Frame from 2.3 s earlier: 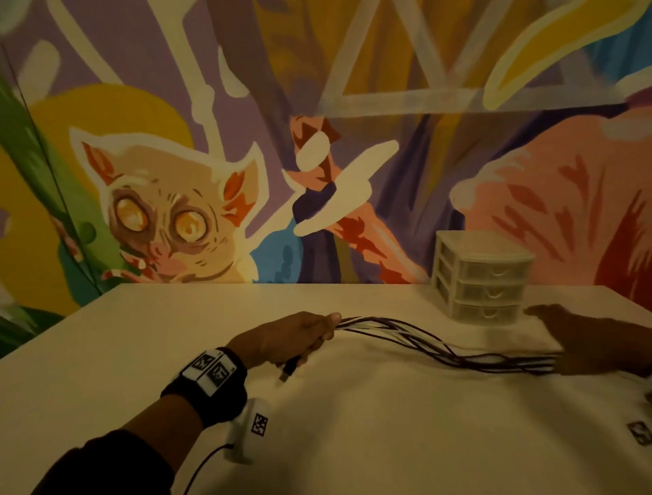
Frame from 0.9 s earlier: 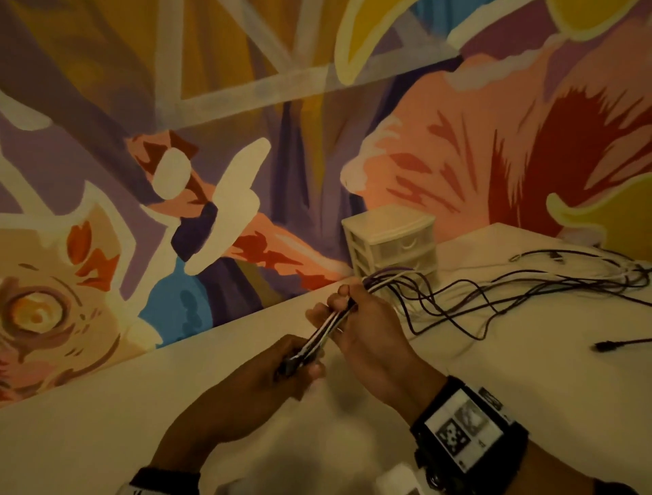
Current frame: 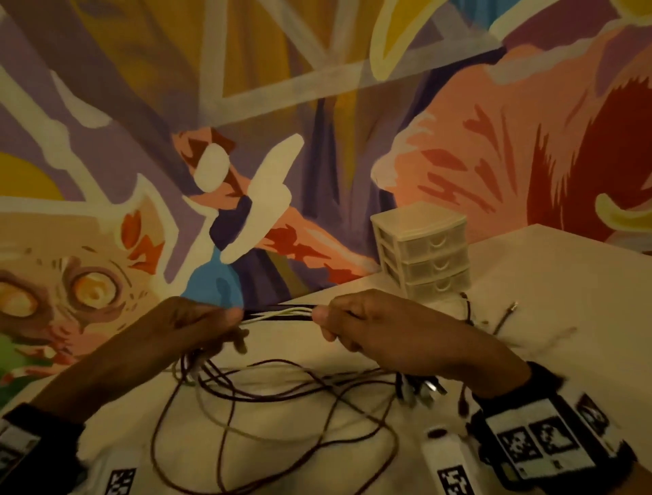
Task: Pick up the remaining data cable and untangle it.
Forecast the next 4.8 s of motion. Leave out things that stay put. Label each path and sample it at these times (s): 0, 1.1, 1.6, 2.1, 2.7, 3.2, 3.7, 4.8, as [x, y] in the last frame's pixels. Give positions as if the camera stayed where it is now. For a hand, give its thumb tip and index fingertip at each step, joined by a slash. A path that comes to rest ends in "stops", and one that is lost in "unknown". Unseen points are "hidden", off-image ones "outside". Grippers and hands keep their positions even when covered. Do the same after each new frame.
bundle of black and white data cables: [280, 362] [317, 363] [322, 361] [330, 328] [321, 316] [332, 311] [322, 316] [320, 321]
left hand: [233, 316]/[237, 349] [316, 303]/[312, 372] [320, 322]/[311, 357] [301, 303]/[324, 325] [300, 283]/[323, 310] [315, 282]/[337, 295] [346, 291]/[372, 283] [315, 242]/[310, 291]
right hand: [316, 307]/[332, 345] [333, 337]/[341, 370] [317, 340]/[338, 375] [376, 285]/[368, 302] [371, 252]/[364, 286] [389, 255]/[382, 296] [410, 256]/[393, 274] [340, 254]/[352, 282]

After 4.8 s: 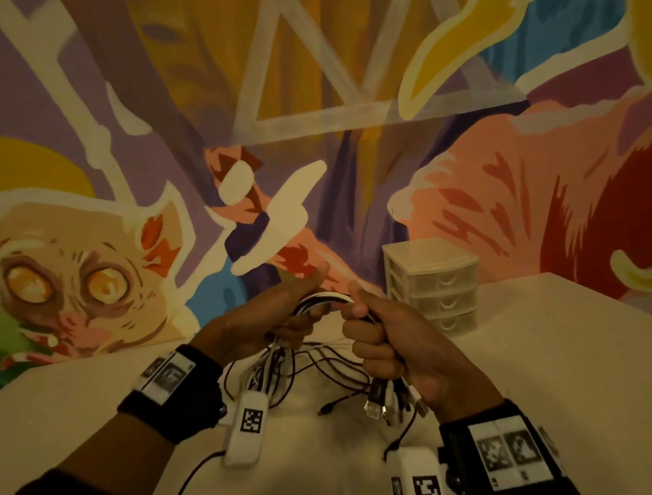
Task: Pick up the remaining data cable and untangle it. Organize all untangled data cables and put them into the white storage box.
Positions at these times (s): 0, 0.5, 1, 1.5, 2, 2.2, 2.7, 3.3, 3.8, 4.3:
bundle of black and white data cables: [324, 347] [307, 373] [332, 369] [366, 370] [370, 360] [372, 346] [375, 332] [373, 345] [377, 350] [319, 254]
left hand: [328, 268]/[317, 316] [310, 271]/[312, 316] [319, 290]/[324, 330] [361, 321]/[369, 323] [348, 361]/[355, 310] [361, 317]/[366, 330] [361, 334]/[357, 325] [352, 370]/[360, 342] [319, 378]/[323, 361] [149, 283]/[191, 241]
right hand: [351, 283]/[360, 313] [338, 281]/[338, 329] [367, 281]/[350, 311] [363, 283]/[359, 320] [358, 285]/[352, 324] [382, 275]/[361, 302] [375, 284]/[357, 310] [387, 292]/[363, 322] [458, 287]/[446, 301] [434, 184]/[406, 213]

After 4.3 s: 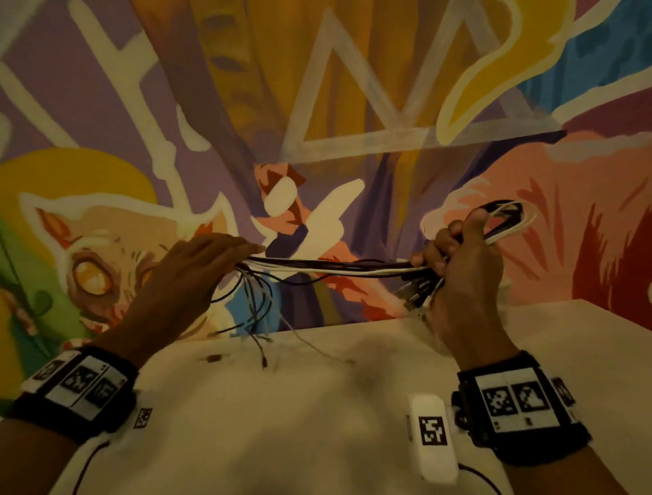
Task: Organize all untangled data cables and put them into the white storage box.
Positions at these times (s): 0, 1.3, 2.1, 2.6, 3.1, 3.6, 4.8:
bundle of black and white data cables: [367, 268] [452, 349] [387, 329] [398, 378] [440, 378] [408, 384] [377, 362]
left hand: [211, 284]/[250, 250] [433, 377]/[432, 388] [232, 290]/[213, 312] [346, 349]/[354, 346] [416, 386]/[395, 403] [403, 352]/[386, 364] [372, 343]/[377, 307]
right hand: [478, 212]/[451, 237] [530, 281]/[513, 300] [500, 282]/[479, 306] [451, 298]/[439, 326] [503, 308]/[472, 324] [378, 336]/[379, 337] [367, 403]/[361, 383]

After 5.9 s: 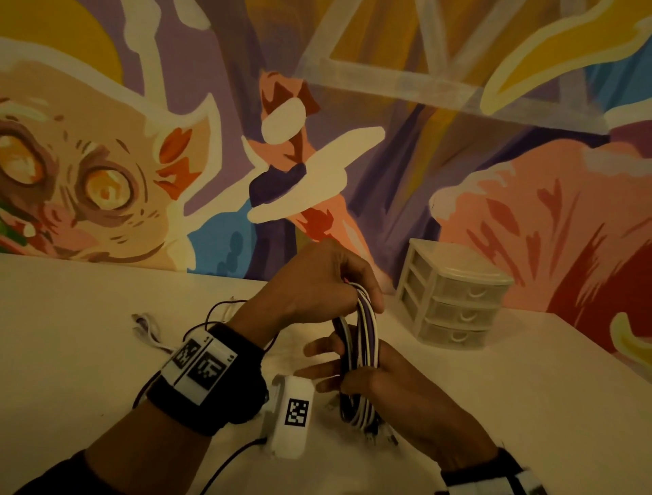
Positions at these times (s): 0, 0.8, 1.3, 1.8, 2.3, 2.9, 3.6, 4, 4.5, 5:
bundle of black and white data cables: [362, 352] [375, 332] [396, 309] [424, 307] [437, 323] [443, 325] [458, 331] [478, 343] [474, 348] [493, 364]
left hand: [352, 297]/[383, 298] [351, 317]/[373, 299] [368, 251]/[355, 294] [379, 267]/[367, 317] [403, 283]/[388, 341] [403, 334]/[401, 335] [378, 346]/[381, 330] [319, 311]/[336, 293] [436, 403]/[434, 293] [437, 354]/[413, 384]
right hand: [343, 385]/[319, 356] [355, 324]/[373, 381] [380, 293]/[386, 361] [407, 286]/[391, 340] [432, 283]/[395, 326] [442, 282]/[403, 306] [502, 297]/[480, 308] [540, 309]/[521, 327] [528, 289]/[501, 310] [556, 314]/[508, 332]

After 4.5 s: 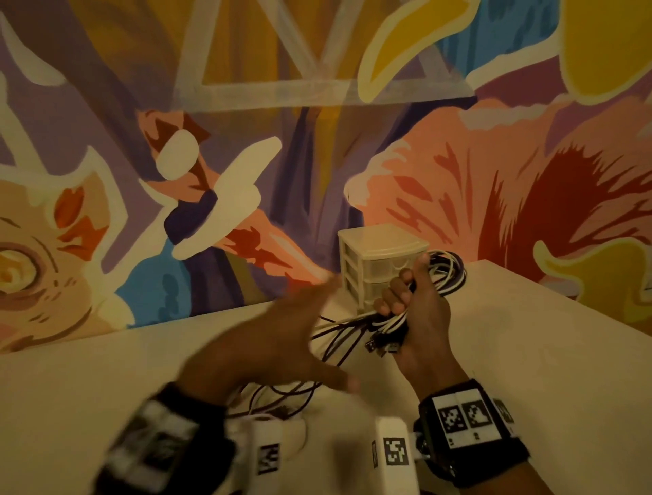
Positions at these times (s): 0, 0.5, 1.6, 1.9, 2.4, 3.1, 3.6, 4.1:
bundle of black and white data cables: [392, 319] [412, 329] [281, 397] [273, 404] [305, 365] [287, 363] [293, 361] [297, 370]
left hand: [355, 382]/[344, 282] [357, 337]/[349, 370] [258, 364]/[261, 358] [268, 360]/[264, 341] [281, 340]/[287, 292] [271, 319]/[299, 312] [278, 325]/[297, 298] [271, 331]/[294, 314]
right hand: [422, 254]/[404, 279] [454, 267]/[423, 294] [268, 322]/[246, 390] [237, 433]/[257, 432] [291, 394]/[284, 381] [259, 377]/[256, 386] [252, 345]/[270, 389] [252, 339]/[264, 383]

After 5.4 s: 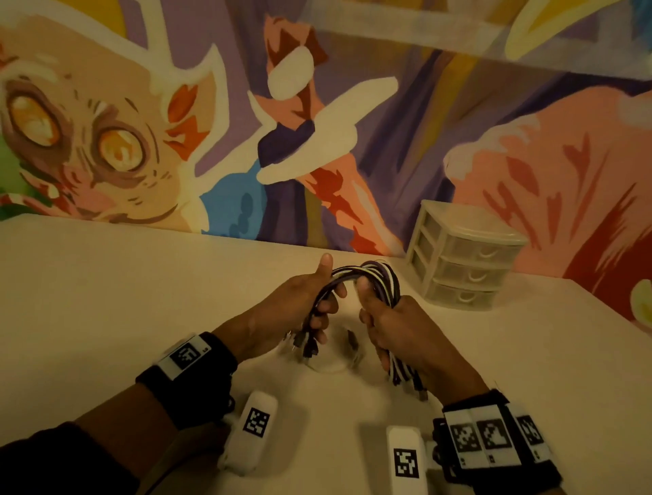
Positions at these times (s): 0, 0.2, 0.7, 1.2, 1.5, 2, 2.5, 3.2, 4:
bundle of black and white data cables: [382, 306] [385, 302] [385, 301] [412, 290] [412, 289] [435, 291] [444, 292] [463, 307] [403, 322]
left hand: [332, 256]/[346, 297] [332, 257]/[340, 292] [353, 270]/[355, 306] [389, 296]/[387, 298] [382, 301]/[384, 286] [391, 286]/[405, 277] [424, 281]/[413, 280] [413, 348]/[426, 326] [421, 276]/[394, 279]
right hand: [359, 277]/[365, 328] [363, 268]/[357, 317] [358, 263]/[356, 308] [382, 258]/[381, 269] [389, 258]/[381, 267] [436, 256]/[410, 258] [432, 262]/[425, 262] [465, 259]/[466, 295] [441, 241]/[363, 268]

